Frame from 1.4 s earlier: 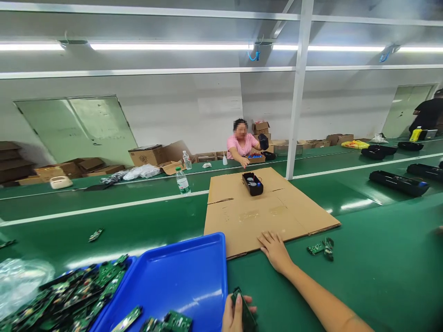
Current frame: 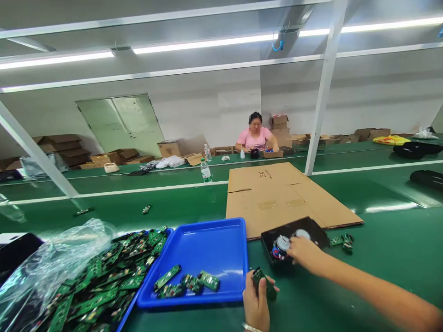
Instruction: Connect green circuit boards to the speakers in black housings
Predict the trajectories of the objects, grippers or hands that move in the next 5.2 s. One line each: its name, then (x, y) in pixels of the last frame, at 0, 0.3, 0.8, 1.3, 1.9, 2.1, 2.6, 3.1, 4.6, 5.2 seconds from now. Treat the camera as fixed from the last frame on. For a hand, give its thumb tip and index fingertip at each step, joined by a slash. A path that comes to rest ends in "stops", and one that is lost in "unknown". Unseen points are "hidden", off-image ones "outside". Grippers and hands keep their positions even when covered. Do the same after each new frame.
black speaker housing: hidden (320, 287) (322, 287) (322, 287) (322, 287) (322, 287) (322, 287) (322, 287) (316, 297) (313, 298)
green circuit board: (264, 284) (268, 284) (262, 279) (266, 271) (271, 281) (273, 280) (274, 281) (275, 281) outside outside
left hand: (261, 274)/(264, 278) (265, 271)/(263, 272) (271, 277)/(268, 268) (272, 281)/(269, 264) (275, 284)/(274, 269) (273, 282)/(274, 270) (275, 286)/(275, 271) (276, 288)/(276, 271) outside/(259, 316) outside

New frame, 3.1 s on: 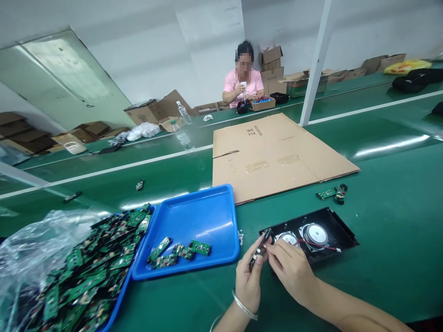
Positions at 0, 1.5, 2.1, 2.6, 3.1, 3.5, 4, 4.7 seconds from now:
black speaker housing: (307, 240) (302, 252) (299, 255) (303, 255) stops
green circuit board: (260, 248) (251, 301) (264, 307) (272, 276) (279, 271) (282, 265) (282, 264) (283, 272)
left hand: (262, 255)/(262, 237) (254, 311)/(245, 280) (272, 310)/(257, 294) (277, 278)/(269, 266) (282, 277)/(281, 260) (282, 272)/(285, 253) (283, 269)/(284, 255) (287, 276)/(286, 262)
right hand: (273, 249)/(267, 254) (296, 265)/(294, 271) (311, 263)/(313, 279) (292, 269)/(292, 278) (291, 267)/(287, 274) (291, 262)/(289, 268) (292, 259)/(288, 266) (284, 248)/(283, 257)

